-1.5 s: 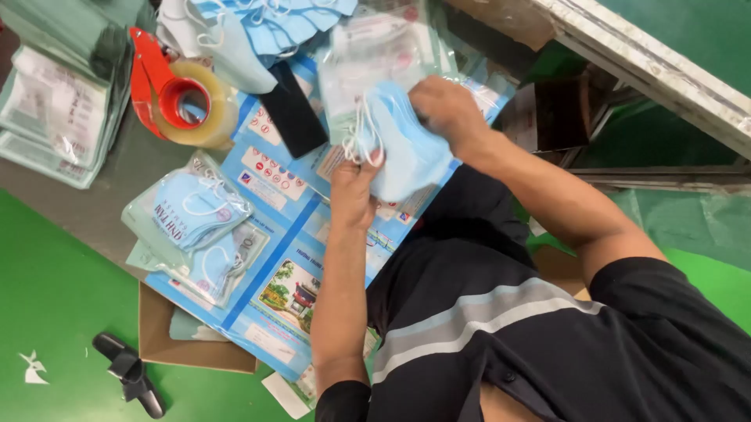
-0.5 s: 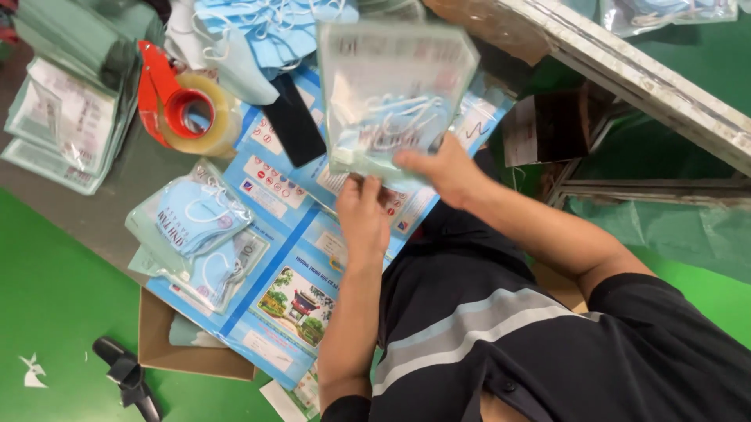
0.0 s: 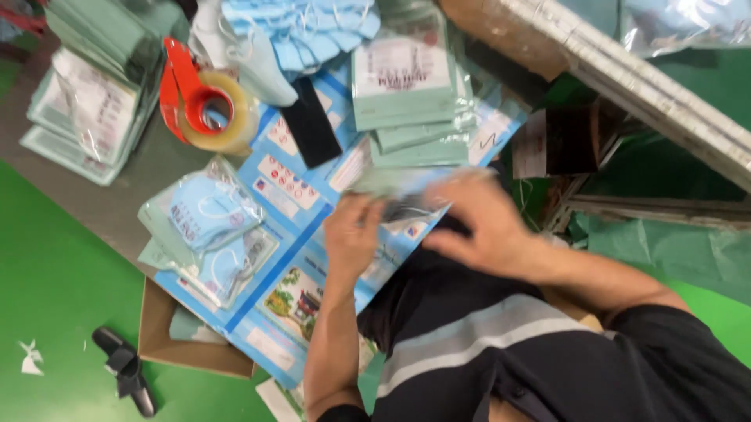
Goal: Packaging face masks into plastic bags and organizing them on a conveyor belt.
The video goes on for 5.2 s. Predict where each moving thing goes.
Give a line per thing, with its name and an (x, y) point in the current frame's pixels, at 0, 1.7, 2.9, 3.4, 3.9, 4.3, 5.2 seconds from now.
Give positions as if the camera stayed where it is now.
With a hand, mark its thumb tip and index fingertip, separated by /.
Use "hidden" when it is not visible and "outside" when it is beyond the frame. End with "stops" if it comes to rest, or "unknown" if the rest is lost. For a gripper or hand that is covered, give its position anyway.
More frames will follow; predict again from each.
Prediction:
stack of blue face masks: (405, 211) (564, 113) hidden hidden hidden hidden hidden
printed plastic mask bag: (405, 197) (567, 89) hidden hidden hidden hidden hidden
left hand: (375, 198)/(373, 194) (350, 111)/(311, 97) outside outside outside outside outside
right hand: (424, 254)/(417, 219) (591, 101)/(595, 94) unknown

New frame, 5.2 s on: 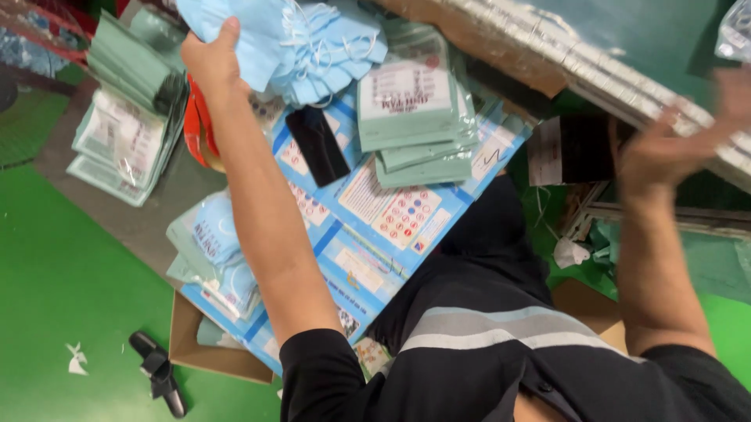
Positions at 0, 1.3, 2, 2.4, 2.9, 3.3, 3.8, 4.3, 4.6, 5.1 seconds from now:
stack of blue face masks: (241, 33) (341, 184) (333, 217) (316, 208) (329, 215) (335, 224) (333, 205) (369, 160) (372, 176) (374, 187)
left hand: (230, 18)/(211, 12) (385, 238)/(376, 229) (338, 232)/(301, 215) (329, 232)/(307, 216) (333, 236)/(313, 229) (352, 236)/(299, 211) (343, 217)/(325, 205) (367, 237)/(310, 204) (373, 219)/(352, 201) (366, 221)/(359, 212)
right hand: (684, 94)/(719, 74) (363, 188)/(356, 170) (354, 225)/(325, 166) (347, 239)/(338, 141) (343, 241)/(322, 188) (347, 247)/(330, 178) (346, 221)/(340, 177) (379, 155)/(351, 156) (392, 164)/(374, 170) (395, 173)/(371, 182)

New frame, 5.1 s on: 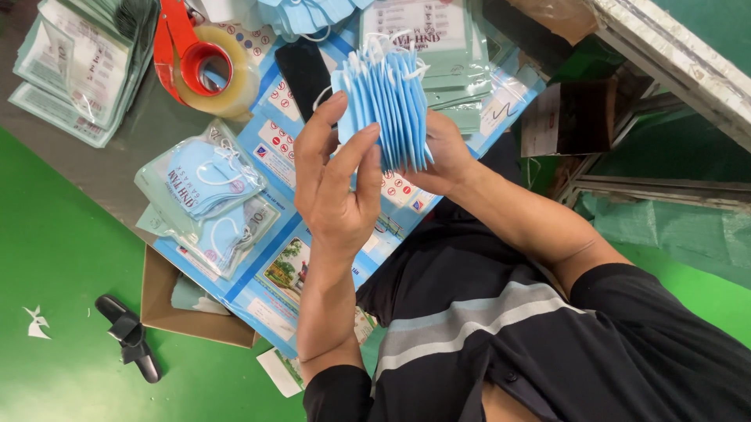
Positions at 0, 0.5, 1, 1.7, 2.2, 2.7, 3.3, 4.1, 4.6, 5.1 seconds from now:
stack of blue face masks: (383, 111) (380, 116) (376, 112) (373, 112) (363, 117) (374, 116) (386, 113) stops
left hand: (375, 143)/(371, 127) (363, 159)/(387, 137) (397, 154)/(362, 137) (377, 142)/(348, 141) (374, 155)/(333, 141) (401, 176)/(343, 144) (386, 159)/(378, 147) (368, 157)/(397, 146) (383, 163)/(394, 146) (405, 166)/(390, 150)
right hand: (403, 103)/(375, 112) (403, 109)/(379, 116) (404, 101)/(377, 104) (407, 96)/(373, 95) (399, 100)/(370, 99) (398, 109)/(378, 122) (404, 111)/(378, 116) (407, 108)/(380, 109) stops

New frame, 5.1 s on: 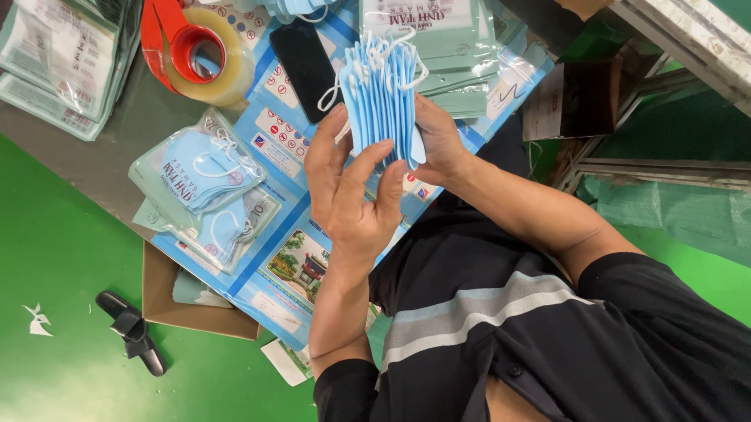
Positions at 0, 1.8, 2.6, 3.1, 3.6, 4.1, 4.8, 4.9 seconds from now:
stack of blue face masks: (381, 103) (275, 181) (336, 152) (338, 148) (338, 148) (340, 149) (339, 147) (328, 143)
left hand: (403, 157)/(387, 140) (277, 210)/(262, 202) (326, 171)/(322, 167) (332, 164)/(324, 162) (331, 164)/(325, 166) (332, 164)/(324, 161) (333, 162)/(322, 160) (322, 160)/(303, 146)
right hand: (404, 93)/(377, 95) (315, 38)/outside (395, 80)/(388, 54) (457, 236)/(425, 242) (528, 261)/(487, 327) (460, 192)/(384, 209) (457, 171)/(441, 169) (426, 78)/(431, 65)

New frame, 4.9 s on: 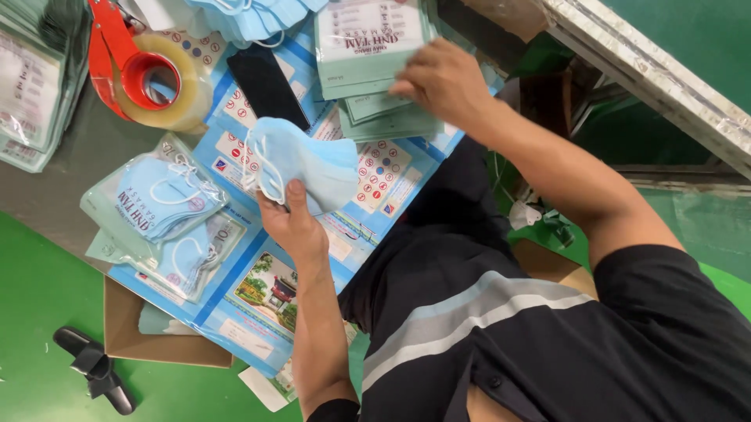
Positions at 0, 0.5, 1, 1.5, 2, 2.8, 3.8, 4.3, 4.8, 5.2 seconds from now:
stack of blue face masks: (303, 164) (372, 128) (393, 135) (405, 146) (406, 77) (416, 186) (415, 201) (417, 207) (430, 199) (444, 199)
printed plastic mask bag: (372, 38) (366, 47) (371, 52) (416, 78) (413, 70) (444, 183) (428, 192) (429, 199) (436, 193) (445, 190)
left hand: (298, 182)/(278, 168) (348, 144)/(333, 120) (376, 132)/(374, 127) (383, 149)/(365, 126) (347, 134)/(361, 116) (422, 198)/(413, 165) (402, 184)/(399, 180) (411, 193)/(409, 184) (410, 194)/(414, 185) (400, 195)/(410, 183)
right hand: (396, 95)/(400, 82) (389, 94)/(394, 91) (409, 95)/(415, 87) (412, 128)/(414, 87) (405, 130)/(397, 103) (445, 193)/(444, 179) (426, 190)/(428, 171) (425, 192)/(428, 182) (452, 180)/(452, 171) (470, 174)/(464, 169)

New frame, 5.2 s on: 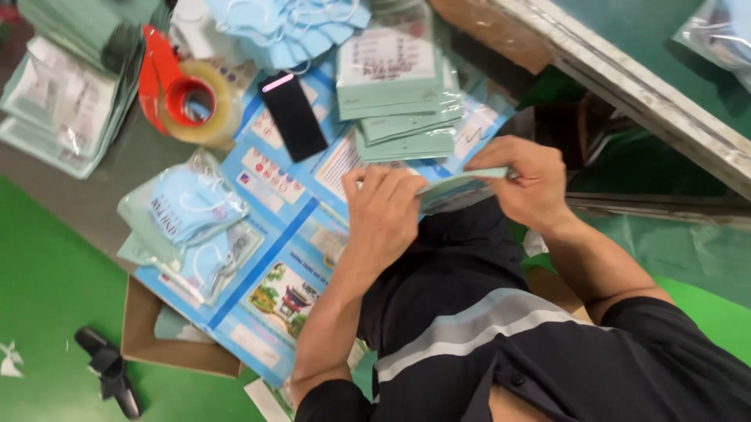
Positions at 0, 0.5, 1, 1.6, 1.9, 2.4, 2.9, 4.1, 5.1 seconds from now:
stack of blue face masks: (455, 197) (563, 125) outside hidden hidden hidden hidden hidden hidden
printed plastic mask bag: (455, 188) (575, 104) outside hidden hidden hidden hidden hidden hidden
stack of blue face masks: hidden hidden outside outside outside outside outside (450, 65) (391, 183)
left hand: (413, 191)/(422, 180) (451, 115)/(444, 88) outside (549, 17)/outside outside outside outside (420, 127)/(445, 101) (259, 33)/(258, 23)
right hand: (481, 174)/(474, 168) (660, 57)/(660, 60) unknown

